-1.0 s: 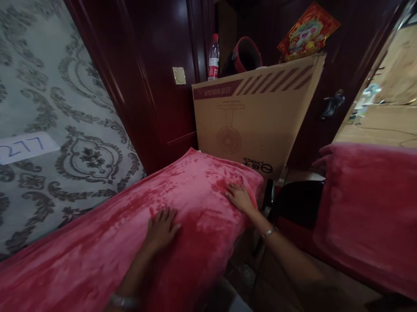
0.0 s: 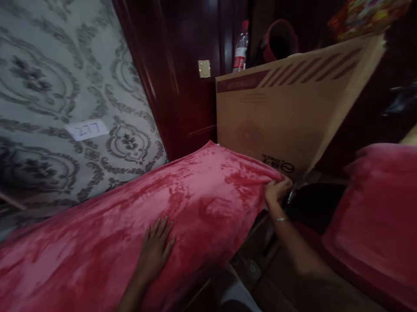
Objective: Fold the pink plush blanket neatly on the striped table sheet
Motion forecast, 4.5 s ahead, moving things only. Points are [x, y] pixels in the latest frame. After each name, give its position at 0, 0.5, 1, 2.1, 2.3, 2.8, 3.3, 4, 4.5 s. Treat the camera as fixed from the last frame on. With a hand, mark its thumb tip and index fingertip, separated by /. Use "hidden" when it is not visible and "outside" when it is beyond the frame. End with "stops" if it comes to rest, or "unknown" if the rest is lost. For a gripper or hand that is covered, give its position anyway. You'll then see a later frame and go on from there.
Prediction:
pink plush blanket: [147, 225] [180, 219] [178, 223] [177, 223] [177, 224] [174, 228] [166, 232] [158, 237] [151, 248]
left hand: [170, 238]/[172, 222] [171, 251]/[170, 231] [69, 310]/[70, 290] [77, 289]/[82, 290] [70, 287]/[79, 285] [70, 276]/[75, 276] outside/[51, 308] outside outside
right hand: [267, 178]/[272, 169] [216, 208]/[213, 197] [218, 208]/[214, 199] [154, 233]/[153, 237] [154, 229]/[153, 234] [138, 248]/[135, 240] [139, 239]/[141, 241] [141, 244]/[141, 242] [142, 239]/[142, 238]

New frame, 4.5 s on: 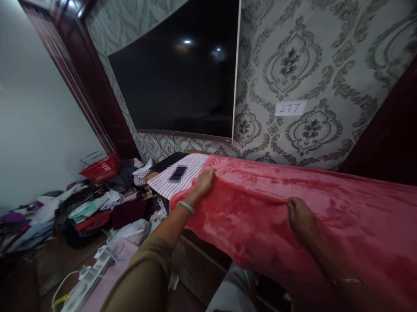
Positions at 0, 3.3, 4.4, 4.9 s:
pink plush blanket: [296, 217] [310, 193] [320, 215] [323, 221]
left hand: [211, 178]/[214, 178] [219, 116]/[210, 119] [198, 178]/[198, 176] [197, 176]/[196, 174]
right hand: [288, 203]/[285, 202] outside [339, 243]/[331, 227] [337, 238]/[332, 224]

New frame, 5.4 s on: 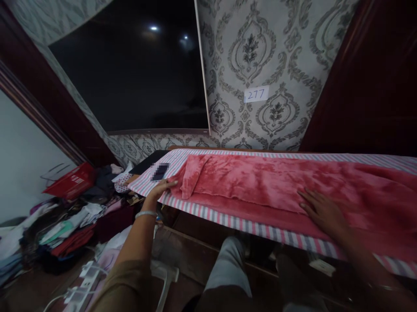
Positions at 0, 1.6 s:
left hand: [181, 182]/[177, 184] [172, 190]/[167, 193]
right hand: [301, 202]/[297, 192] [333, 220]/[325, 218]

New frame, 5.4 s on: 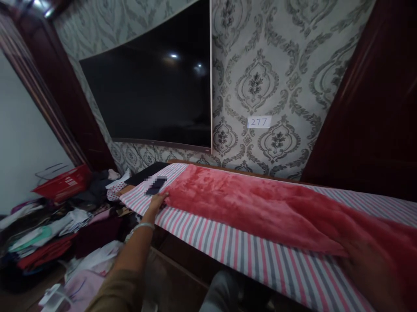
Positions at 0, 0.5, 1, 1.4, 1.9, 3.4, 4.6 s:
pink plush blanket: [283, 212] [281, 221] [268, 218] [274, 218] [280, 217] [285, 222] [261, 217]
left hand: [172, 192]/[165, 197] [165, 202]/[157, 205] [163, 203]/[160, 207] [166, 200]/[164, 198] [199, 200]/[200, 196] [204, 191]/[204, 189] [190, 171]/[189, 169]

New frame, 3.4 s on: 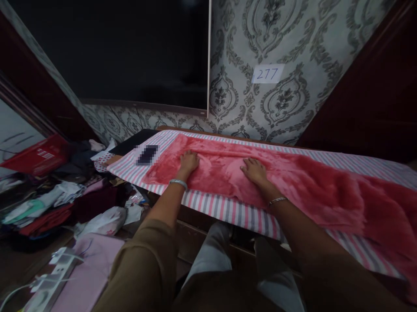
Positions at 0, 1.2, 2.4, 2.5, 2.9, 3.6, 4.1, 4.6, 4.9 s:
pink plush blanket: [277, 182] [254, 179] [242, 177] [242, 177] [244, 181] [244, 179] [239, 182] [243, 181] [243, 180]
left hand: [199, 158]/[198, 155] [181, 137]/[180, 135] [178, 135]/[177, 138] [178, 135]/[177, 138] [181, 137]/[179, 138] [182, 137]/[180, 139] [203, 138]/[204, 138] [208, 138]/[207, 141] [209, 139]/[207, 142]
right hand: [241, 167]/[242, 161] [236, 145]/[236, 149] [238, 143]/[237, 147] stops

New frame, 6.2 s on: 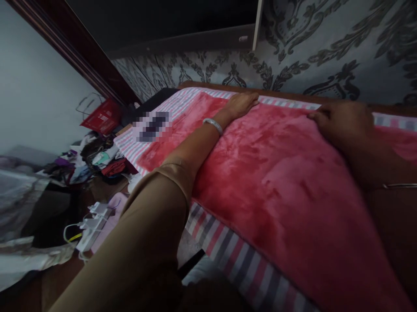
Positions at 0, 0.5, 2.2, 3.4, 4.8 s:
pink plush blanket: [300, 184] [293, 185] [282, 174] [264, 164] [231, 150]
left hand: [256, 102]/[256, 106] [206, 109]/[207, 106] [190, 104]/[186, 110] [182, 120]/[182, 121] [168, 138]/[167, 137]
right hand: [309, 115]/[311, 116] [305, 115]/[305, 121] [299, 115]/[300, 124] unknown

